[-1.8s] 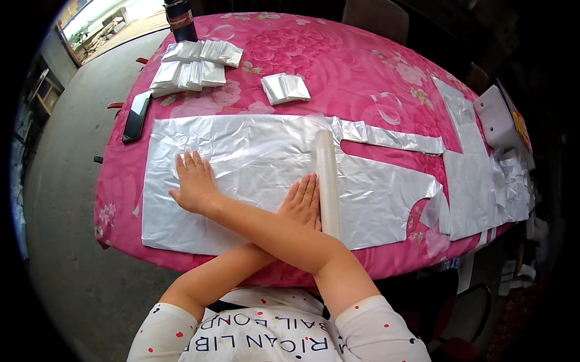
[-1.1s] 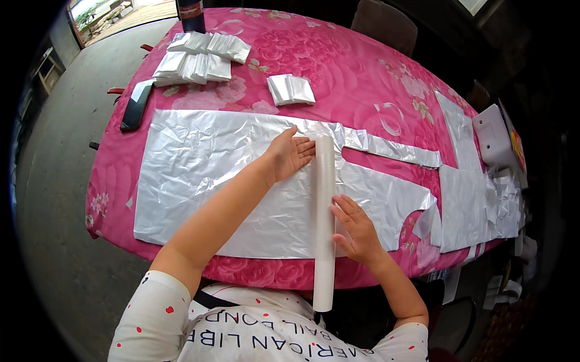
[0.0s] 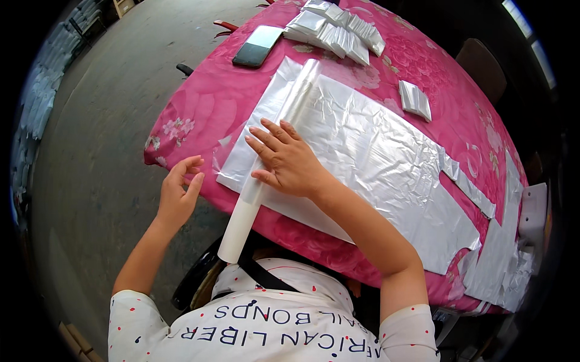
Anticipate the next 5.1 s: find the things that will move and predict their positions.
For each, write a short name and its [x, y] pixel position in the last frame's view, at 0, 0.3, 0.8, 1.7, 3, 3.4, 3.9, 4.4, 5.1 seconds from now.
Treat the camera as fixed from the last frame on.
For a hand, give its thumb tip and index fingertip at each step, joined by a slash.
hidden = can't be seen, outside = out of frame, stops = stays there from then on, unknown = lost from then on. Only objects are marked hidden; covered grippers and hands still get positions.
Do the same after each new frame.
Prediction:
white plastic tube: [270, 156] [285, 163] [294, 166] [297, 167] [329, 157] [367, 174] [355, 180] [308, 223] [277, 250]
thin translucent plastic apron: [279, 134] [289, 136] [296, 141] [300, 141] [344, 132] [377, 150] [371, 154] [330, 199] [391, 198]
left hand: [201, 177]/[201, 162] [215, 168]/[209, 138] [224, 164]/[217, 159] [271, 184]/[282, 142] [284, 245]/[300, 230] [318, 263]/[324, 248] [320, 214]/[319, 221] [280, 248]/[279, 253] [242, 272]/[245, 268]
right hand: [253, 174]/[250, 136] [284, 191]/[284, 149] [288, 204]/[289, 166] [294, 209]/[293, 171] [335, 131]/[338, 113] [370, 167]/[359, 138] [334, 186]/[340, 168] [404, 156]/[397, 155] [447, 169]/[444, 171]

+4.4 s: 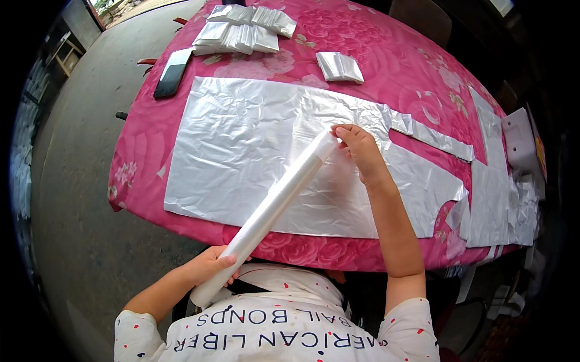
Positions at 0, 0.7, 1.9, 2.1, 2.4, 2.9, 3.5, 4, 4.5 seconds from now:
white plastic tube: [261, 224] [243, 257] [305, 195] [334, 181] [395, 159] [318, 160] [327, 128] stops
thin translucent plastic apron: [283, 195] [353, 173] [310, 176] [309, 186] [309, 181] [308, 187] [308, 191] [306, 203] [312, 169]
left hand: [236, 256]/[246, 260] [213, 286]/[221, 282] [298, 275]/[313, 236] [300, 274]/[314, 235] [282, 269]/[310, 236] [292, 262]/[314, 247] [285, 266]/[303, 256] [286, 232]/[304, 213] [302, 216]/[306, 177]
right hand: [336, 129]/[332, 129] [402, 126]/[400, 128] [310, 216]/[303, 187] [342, 199]/[338, 172] [396, 180]/[400, 154] [328, 171]/[318, 150] [320, 230]/[297, 214] [319, 223]/[311, 210] [320, 185]/[321, 194]

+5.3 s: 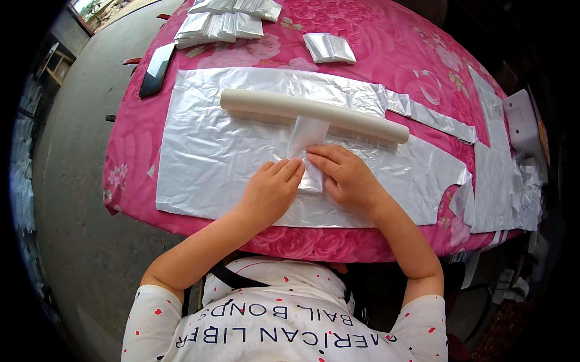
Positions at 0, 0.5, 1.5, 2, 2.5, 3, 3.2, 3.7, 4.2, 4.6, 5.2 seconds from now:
white plastic tube: [317, 112] [317, 112] [317, 112] [317, 112] [317, 112] [317, 112] [317, 112] [317, 112] [317, 112] [334, 136] [360, 172]
thin translucent plastic apron: [307, 156] [298, 201] [300, 167] [295, 164] [289, 161] [249, 230] [245, 250] [337, 49] [344, 50] stops
left hand: [291, 190]/[301, 166] [276, 221]/[295, 203] [314, 202]/[299, 153] unknown
right hand: [326, 174]/[313, 157] [314, 211]/[302, 202] [305, 169]/[313, 183] [314, 186]/[324, 171] [272, 172]/[274, 141] [222, 257]/[209, 236] [255, 246]/[256, 244] [348, 42]/[347, 44] [351, 61]/[357, 54] [373, 191]/[385, 164] [406, 191]/[414, 167]

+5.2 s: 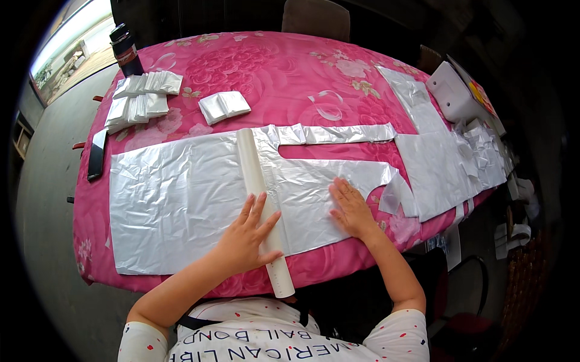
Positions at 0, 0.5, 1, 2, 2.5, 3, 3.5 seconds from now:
thin translucent plastic apron: [276, 195] [280, 194] [278, 196] [247, 202] [240, 202] [236, 201] [222, 201]
left hand: [280, 253]/[279, 213] [282, 254]/[283, 214] [281, 254]/[283, 214] [286, 245]/[277, 209] [268, 235]/[264, 217] [258, 230]/[257, 216] [223, 226]/[227, 212]
right hand: [330, 211]/[332, 187] [419, 191]/[424, 179] [354, 192]/[362, 171] [294, 227]/[294, 207] [279, 227]/[288, 198] [425, 183]/[434, 174] [272, 295]/[291, 285]

